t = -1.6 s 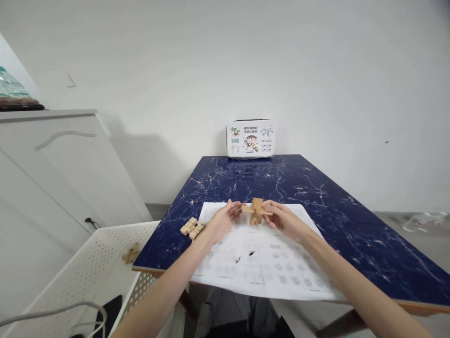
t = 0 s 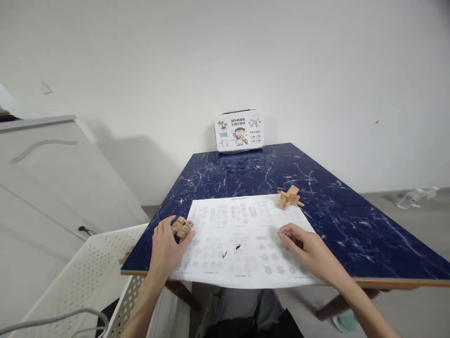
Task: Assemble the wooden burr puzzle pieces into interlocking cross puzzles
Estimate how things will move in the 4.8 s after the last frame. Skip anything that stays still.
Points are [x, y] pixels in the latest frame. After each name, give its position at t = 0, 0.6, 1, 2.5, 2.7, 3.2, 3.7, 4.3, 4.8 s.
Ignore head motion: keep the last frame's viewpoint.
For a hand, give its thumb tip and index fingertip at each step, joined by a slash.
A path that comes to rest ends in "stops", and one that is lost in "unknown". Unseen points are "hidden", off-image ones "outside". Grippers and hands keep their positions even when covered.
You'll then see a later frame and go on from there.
notched wooden burr piece: [181, 228] [182, 226] [182, 225] [260, 242] stops
notched wooden burr piece: hidden hidden hidden [268, 241] [268, 242] [268, 237] [278, 223] [273, 226] [271, 237]
notched wooden burr piece: hidden hidden hidden [252, 242] [251, 242] [248, 239] [243, 237] [247, 245] [247, 245]
left hand: [191, 230]/[175, 216] [191, 226]/[177, 216] [190, 226]/[179, 217] [260, 258]/[251, 231] [259, 259]/[250, 231] [255, 255]/[246, 226] [250, 248]/[244, 221] [253, 253]/[245, 221] [266, 256]/[259, 230]
right hand: [281, 235]/[280, 240] [281, 236]/[281, 242] [281, 237]/[282, 243] [274, 248]/[267, 240] [274, 255]/[268, 244] [275, 248]/[269, 242] [287, 229]/[280, 225] [286, 225]/[277, 230] [283, 228]/[278, 239]

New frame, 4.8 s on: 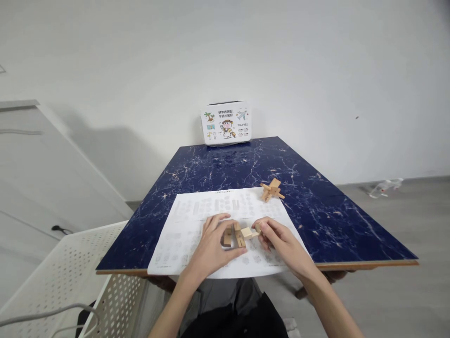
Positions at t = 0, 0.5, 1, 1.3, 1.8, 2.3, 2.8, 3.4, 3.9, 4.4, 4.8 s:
notched wooden burr piece: [239, 236] [240, 233] [237, 237] [237, 237] [236, 237] [236, 239] [237, 239] [217, 220] [219, 221] [222, 223] [222, 226]
notched wooden burr piece: [249, 232] [247, 234] [232, 234] [230, 233] [230, 233] [229, 234] [229, 233] [214, 217] [216, 218] stops
notched wooden burr piece: [228, 237] [228, 237] [228, 237] [228, 237] [228, 237] [228, 237] [228, 237] [226, 238] [244, 221] [241, 219] [239, 221]
left hand: [245, 250]/[239, 225] [243, 247]/[239, 221] [241, 250]/[238, 222] [240, 251]/[236, 222] [240, 250]/[235, 222] [241, 254]/[237, 224] [241, 254]/[236, 224] [224, 228]/[212, 209] [227, 231]/[214, 209] [230, 234]/[217, 211] [230, 235]/[218, 211]
right hand: [260, 223]/[256, 233] [255, 227]/[251, 228] [242, 229]/[242, 231] [240, 228]/[242, 232] [240, 230]/[242, 233] [239, 228]/[245, 237] [238, 226]/[248, 239] [229, 242]/[232, 224] [237, 229]/[245, 212] [246, 216]/[252, 232] [245, 219]/[250, 228]

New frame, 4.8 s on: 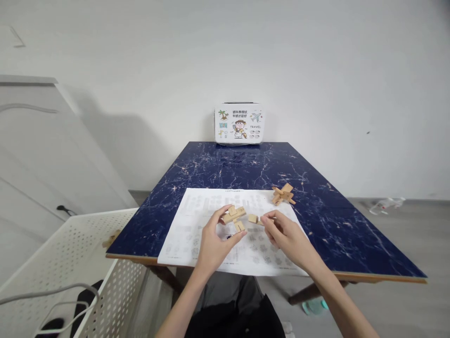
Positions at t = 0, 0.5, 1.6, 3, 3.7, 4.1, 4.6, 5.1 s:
notched wooden burr piece: [237, 222] [242, 226] [246, 233] [243, 232] [250, 239] [250, 236] [248, 236] [250, 239]
notched wooden burr piece: [233, 215] [239, 218] [243, 226] [242, 224] [246, 232] [242, 228] [239, 230] [243, 235]
notched wooden burr piece: [255, 219] [253, 225] [255, 229] [250, 231] [253, 232] [252, 230] [247, 228] [252, 236]
left hand: [244, 231]/[233, 207] [247, 236]/[239, 210] [247, 243]/[249, 217] [239, 226]/[245, 217] [262, 257]/[254, 224] [258, 251]/[250, 220] [255, 253]/[248, 217] [258, 260]/[253, 222]
right hand: [261, 218]/[264, 227] [258, 228]/[258, 226] [255, 235]/[258, 240] [247, 236]/[247, 234] [256, 236]/[254, 235] [263, 227]/[257, 226] [256, 231]/[258, 242] [258, 232]/[268, 252]

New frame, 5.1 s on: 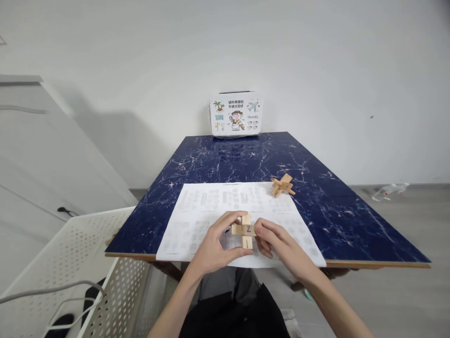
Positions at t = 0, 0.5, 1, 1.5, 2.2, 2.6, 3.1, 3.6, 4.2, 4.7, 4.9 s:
notched wooden burr piece: [247, 233] [288, 203] stops
left hand: [254, 253]/[249, 216] [247, 235]/[246, 217] [222, 221]/[227, 217] [211, 229]/[213, 218] [205, 226]/[209, 213] [206, 227]/[210, 216] [207, 230]/[208, 214] [201, 231]/[202, 213] [202, 228]/[205, 212] stops
right hand: [253, 225]/[264, 245] [293, 207]/[299, 219] [276, 226]/[284, 240] [272, 218]/[281, 232] [273, 220]/[281, 232] [272, 220]/[281, 232] [274, 220]/[281, 233] [274, 220]/[281, 231] [272, 218]/[279, 230] [267, 210]/[275, 221] [281, 183]/[286, 189]

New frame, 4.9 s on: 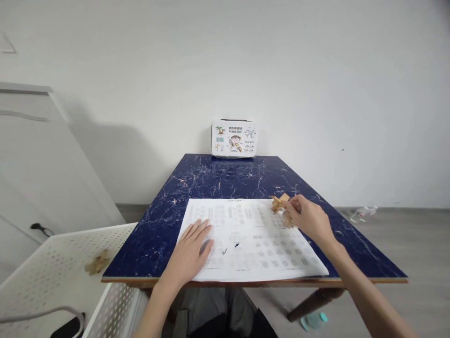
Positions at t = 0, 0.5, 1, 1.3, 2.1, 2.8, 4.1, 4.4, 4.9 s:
flat-slat wooden cross puzzle: [281, 203] [272, 200] [231, 227] [226, 237] [226, 244] [222, 238] [226, 242] stops
left hand: [212, 243]/[214, 227] [212, 243]/[213, 229] [234, 248]/[221, 208] [236, 258]/[229, 219] [234, 262]/[233, 226] [234, 257]/[224, 218] [235, 262]/[227, 224] stops
right hand: [286, 203]/[290, 209] [276, 197]/[277, 201] [242, 218]/[242, 229] [240, 229]/[240, 240] [240, 237]/[240, 246] [235, 239]/[233, 241] [239, 243]/[236, 245] [239, 243]/[236, 242] [239, 245]/[235, 248]

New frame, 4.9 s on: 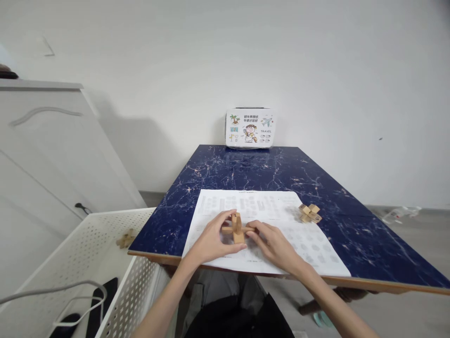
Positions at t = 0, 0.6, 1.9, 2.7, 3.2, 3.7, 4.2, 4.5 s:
right hand: [249, 232]/[245, 234] [251, 231]/[248, 231] [250, 231]/[247, 232] [249, 227]/[249, 233] [248, 223]/[251, 233] [246, 221]/[250, 233] [244, 222]/[238, 219] [240, 219]/[240, 221]

